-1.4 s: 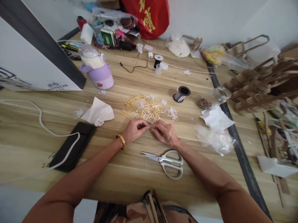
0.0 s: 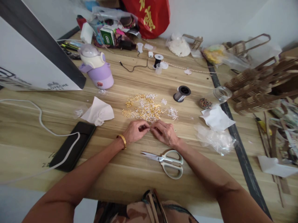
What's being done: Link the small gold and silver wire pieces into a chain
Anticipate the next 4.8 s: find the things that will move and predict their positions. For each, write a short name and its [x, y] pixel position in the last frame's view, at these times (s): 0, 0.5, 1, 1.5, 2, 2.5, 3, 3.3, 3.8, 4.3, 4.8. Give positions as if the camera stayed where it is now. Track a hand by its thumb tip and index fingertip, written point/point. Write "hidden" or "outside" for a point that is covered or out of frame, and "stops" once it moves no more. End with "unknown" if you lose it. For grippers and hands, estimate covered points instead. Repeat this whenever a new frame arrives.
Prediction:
thin beaded wire chain: [150, 128] [150, 127] [150, 127] [149, 126] [149, 125] [150, 127] [150, 127] [151, 126] [156, 127] stops
left hand: [149, 129]/[150, 130] [148, 128]/[149, 129] [148, 128]/[149, 129] [149, 126]/[148, 127] [149, 126]/[148, 128] [149, 127]/[149, 129] [148, 127]/[148, 129] [147, 124]/[147, 125] [141, 118]/[141, 119] [143, 120]/[142, 122] [147, 118]/[145, 119]
right hand: [152, 130]/[151, 129] [152, 130]/[150, 129] [151, 132]/[150, 129] [151, 131]/[150, 127] [152, 130]/[150, 129] [153, 130]/[150, 129] [153, 130]/[150, 129] [154, 128]/[152, 128] [157, 122]/[157, 123] stops

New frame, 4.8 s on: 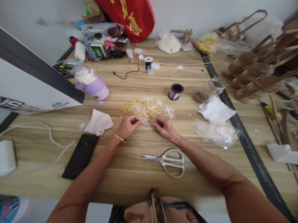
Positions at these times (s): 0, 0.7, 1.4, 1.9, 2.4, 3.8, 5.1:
left hand: [142, 122]/[141, 123] [142, 124]/[141, 121] [140, 124]/[139, 123] [140, 122]/[138, 123] [140, 122]/[139, 122] [137, 134]/[138, 135] [151, 131]/[153, 132]

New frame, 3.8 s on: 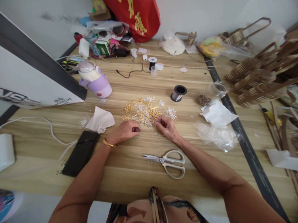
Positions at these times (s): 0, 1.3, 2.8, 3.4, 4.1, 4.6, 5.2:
thin beaded wire chain: [155, 128] [156, 129] [157, 135] stops
left hand: [139, 133]/[140, 134] [153, 131]/[155, 132] [154, 122]/[153, 123] [152, 122]/[151, 124] [151, 121]/[151, 122] [153, 121]/[153, 122] [151, 119]/[151, 120]

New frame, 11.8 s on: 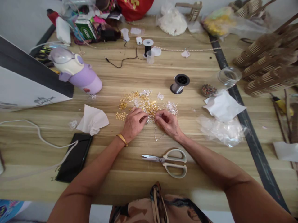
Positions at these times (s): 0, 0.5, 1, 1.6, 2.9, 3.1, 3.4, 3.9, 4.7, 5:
left hand: [148, 117]/[149, 118] [150, 123]/[148, 124] [147, 121]/[147, 123] [148, 122]/[148, 124] [148, 122]/[147, 123] [146, 122]/[146, 124] [145, 118]/[146, 120] [147, 115]/[147, 117] [147, 93]/[148, 95] [147, 93]/[148, 96]

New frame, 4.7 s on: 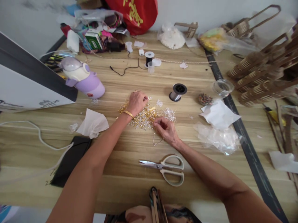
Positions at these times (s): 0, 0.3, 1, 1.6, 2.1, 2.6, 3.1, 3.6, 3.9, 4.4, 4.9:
small silver wire piece: hidden hidden hidden hidden hidden hidden [145, 101] [148, 113] [150, 124] stops
left hand: [147, 100]/[148, 101] [147, 100]/[148, 102] [147, 99]/[148, 99] [145, 101]/[148, 99] [146, 100]/[147, 99] [148, 101]/[147, 101] [147, 102]/[146, 102] [150, 115]/[147, 114] [151, 126]/[149, 126] [150, 127]/[149, 128] [150, 127]/[150, 128]

